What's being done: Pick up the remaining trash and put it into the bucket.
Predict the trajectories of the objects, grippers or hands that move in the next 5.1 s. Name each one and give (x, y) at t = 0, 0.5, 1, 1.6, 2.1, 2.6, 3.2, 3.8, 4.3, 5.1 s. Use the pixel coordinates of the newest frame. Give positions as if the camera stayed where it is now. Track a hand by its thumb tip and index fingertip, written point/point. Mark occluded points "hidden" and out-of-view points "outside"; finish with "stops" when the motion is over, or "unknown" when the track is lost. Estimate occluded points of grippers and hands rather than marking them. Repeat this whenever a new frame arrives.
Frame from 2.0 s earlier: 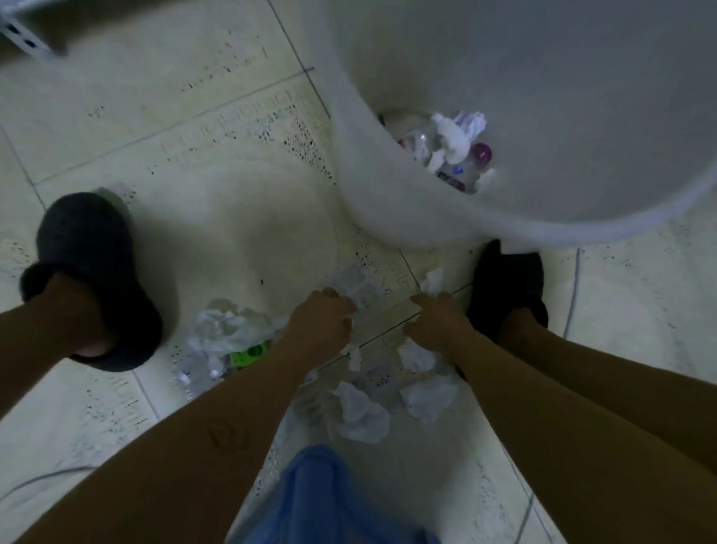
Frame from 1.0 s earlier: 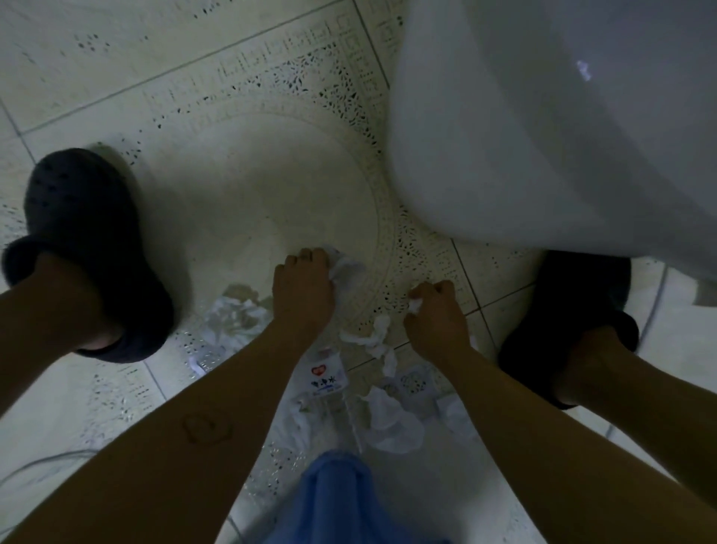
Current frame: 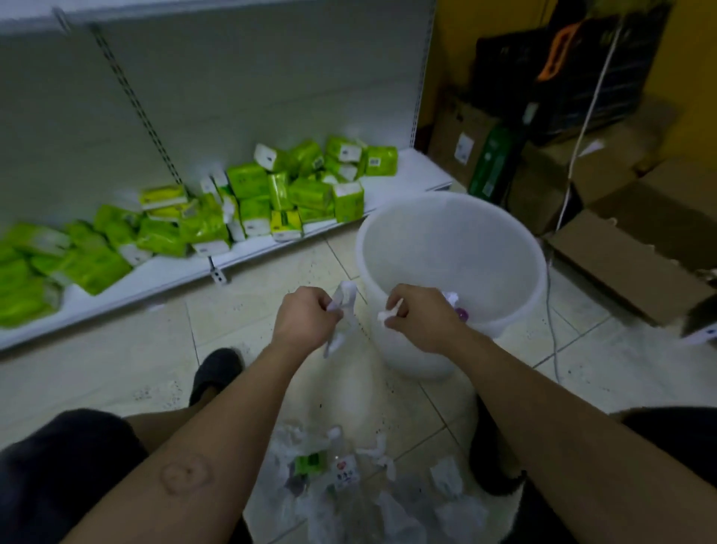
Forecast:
clear plastic tray: (341, 315) (412, 272) (428, 300) hidden hidden hidden hidden hidden hidden hidden
small white tissue wad: (389, 314) (457, 272) hidden hidden hidden hidden hidden hidden hidden hidden
clear plastic water bottle: (347, 485) (347, 485) (347, 485) (347, 485) (347, 485) (345, 493) (346, 467) (340, 392) (356, 319) hidden
twisted white tissue strip: (380, 454) (380, 454) (380, 454) (380, 454) (380, 454) (376, 446) (380, 453) (392, 391) (427, 321) (448, 295)
left hand: (338, 310)/(334, 318) (398, 275)/(401, 275) (413, 287)/(412, 281) (344, 416)/(333, 389) (347, 458)/(337, 433) (361, 477)/(357, 464) (365, 453)/(365, 447) (355, 372)/(360, 362) (371, 303)/(380, 291) (431, 283)/(435, 249)
right hand: (383, 320)/(390, 312) (456, 277)/(455, 267) (451, 297)/(456, 270) (402, 410)/(406, 367) (379, 451)/(384, 425) (363, 484)/(374, 463) (383, 473)/(391, 481) (391, 393)/(392, 393) (422, 330)/(421, 324) (453, 278)/(460, 254)

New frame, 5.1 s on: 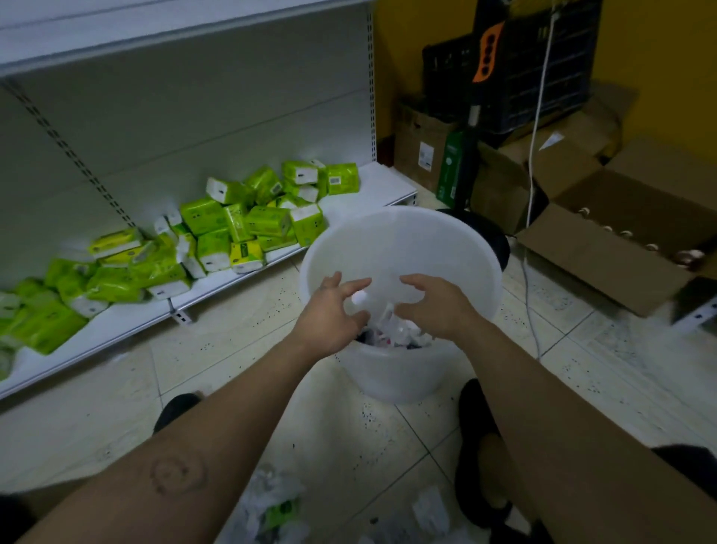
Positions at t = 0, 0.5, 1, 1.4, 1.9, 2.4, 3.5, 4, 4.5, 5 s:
crumpled white tissue: (287, 489) (287, 489) (286, 487) (286, 486) (286, 484) (321, 459) (349, 288) hidden hidden hidden
small crumpled white tissue: (430, 510) (430, 510) (430, 510) (427, 509) (424, 508) (381, 463) (404, 295) hidden hidden hidden
left hand: (368, 312)/(371, 274) (322, 391)/(308, 339) (282, 525)/(266, 478) (309, 504)/(303, 480) (307, 509)/(296, 505) (312, 462)/(314, 438) (346, 273)/(342, 274) (350, 324)/(341, 302) (308, 470)/(301, 441) outside/(311, 527)
right hand: (393, 303)/(402, 275) (341, 407)/(346, 350) (333, 503)/(343, 447) (366, 515)/(384, 491) (404, 527)/(420, 515) (375, 455)/(382, 451) (410, 286)/(406, 278) (368, 332)/(372, 294) (333, 457)/(326, 412) outside/(380, 540)

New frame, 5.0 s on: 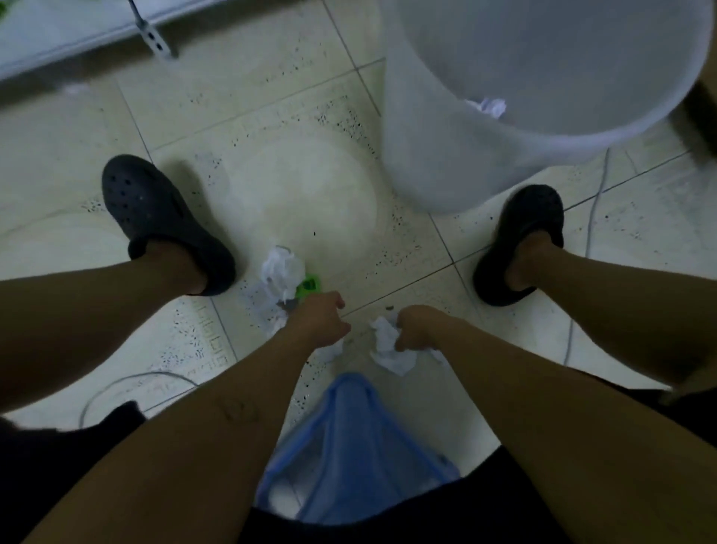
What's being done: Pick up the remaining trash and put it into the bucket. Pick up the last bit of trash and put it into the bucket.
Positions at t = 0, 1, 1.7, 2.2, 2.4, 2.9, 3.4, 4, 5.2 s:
large folded white tissue: (390, 345) (370, 328) (353, 318) (355, 315) (360, 301) (351, 211) (380, 99) (474, 63) (476, 94)
clear plastic grid tray: (405, 325) (405, 325) (405, 325) (377, 331) (381, 313) (403, 236) (551, 49) (563, 99) hidden
left hand: (350, 326)/(340, 305) (385, 305)/(372, 291) (345, 281)/(345, 286) (346, 277)/(345, 280) (349, 267)/(348, 269) (341, 184)/(342, 183) (402, 19)/(411, 19) (520, 2)/outside (310, 266)/(294, 239)
right hand: (398, 346)/(406, 324) (377, 303)/(371, 299) (390, 325)/(402, 304) (383, 316)/(385, 321) (378, 311)/(389, 310) (418, 226)/(430, 248) (622, 22)/(601, 59) (625, 24)/outside (362, 281)/(375, 246)

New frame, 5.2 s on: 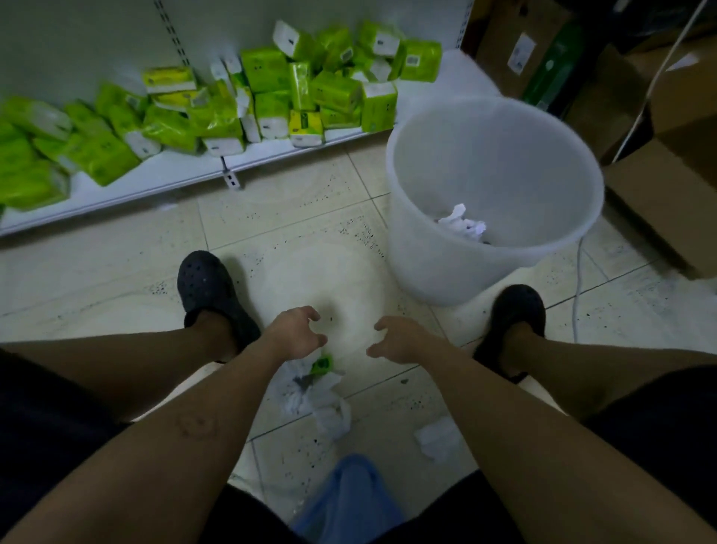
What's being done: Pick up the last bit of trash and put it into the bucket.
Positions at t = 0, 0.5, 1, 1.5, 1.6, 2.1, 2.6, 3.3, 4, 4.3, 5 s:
crumpled white tissue ball: (296, 368) (305, 352) (307, 357) (303, 327) (307, 318) (352, 225) (451, 196) hidden hidden hidden hidden
small green package: (322, 366) (322, 366) (322, 363) (343, 343) (346, 331) (401, 212) (513, 184) hidden hidden hidden hidden
left hand: (327, 337)/(316, 317) (299, 353)/(296, 352) (296, 348)/(295, 348) (288, 321)/(288, 306) (289, 309)/(288, 294) (333, 224)/(331, 220) (442, 184)/(442, 179) (402, 236)/(391, 213) (299, 342)/(287, 325) (288, 360)/(270, 355) (292, 375)/(270, 368)
right hand: (367, 350)/(379, 325) (335, 365)/(338, 361) (332, 380)/(327, 359) (343, 367)/(340, 355) (346, 356)/(342, 344) (401, 255)/(395, 235) (499, 231)/(497, 203) (438, 250)/(442, 209) (362, 338)/(364, 315) (345, 337)/(353, 322) (348, 349)/(348, 344)

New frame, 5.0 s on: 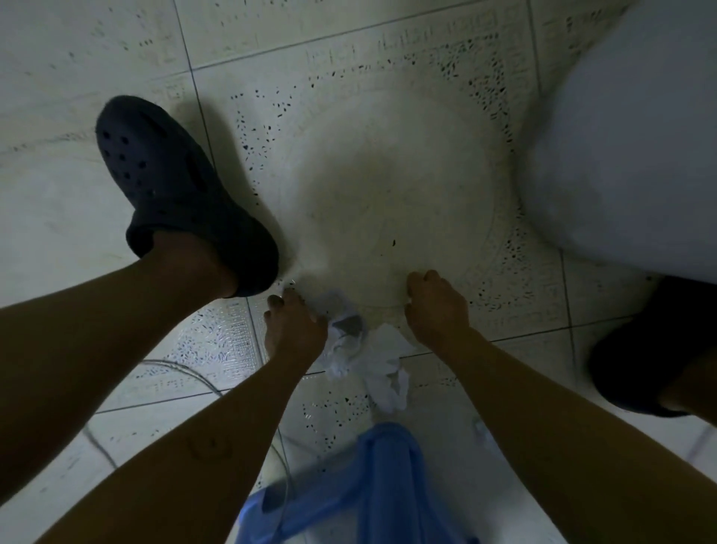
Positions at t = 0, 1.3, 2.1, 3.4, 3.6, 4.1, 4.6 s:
clear plastic blister tray: (329, 306) (407, 247) hidden hidden hidden hidden hidden
crumpled white tissue piece: (341, 351) (341, 351) (341, 351) (341, 351) (341, 351) (380, 282) (389, 282)
small dark grey scrap: (351, 325) (351, 325) (351, 325) (351, 325) (351, 325) (351, 325) (428, 276)
left hand: (326, 316)/(295, 297) (395, 265)/(378, 276) unknown
right hand: (414, 299)/(413, 286) (525, 323)/(518, 289) unknown

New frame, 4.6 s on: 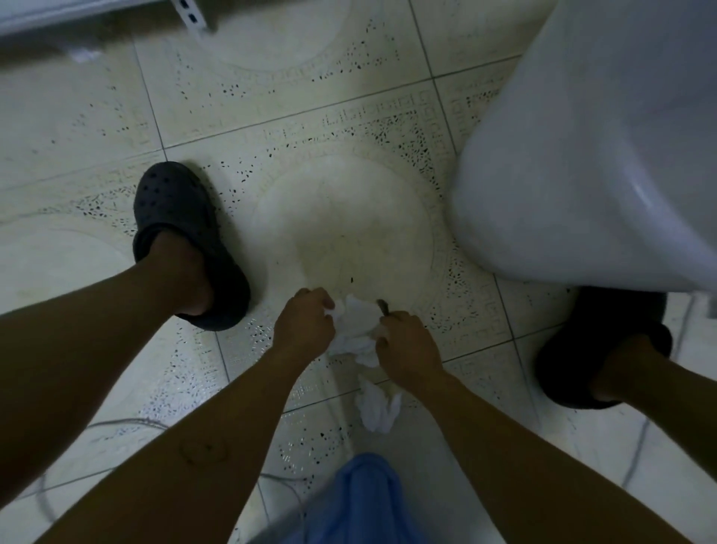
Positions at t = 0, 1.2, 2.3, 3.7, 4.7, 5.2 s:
crumpled white tissue piece: (351, 315) outside hidden hidden hidden hidden
small dark grey scrap: (383, 306) outside hidden hidden hidden hidden
flat white tissue piece: (357, 347) (357, 347) (357, 347) (414, 347) outside hidden
wide crumpled white tissue: (486, 484) (486, 484) (486, 484) (443, 370) hidden hidden
left hand: (326, 314)/(330, 306) outside (394, 398)/(371, 329) (417, 351)/(417, 333) outside outside
right hand: (383, 332)/(380, 324) outside (488, 432)/(494, 369) (443, 367)/(449, 335) outside outside

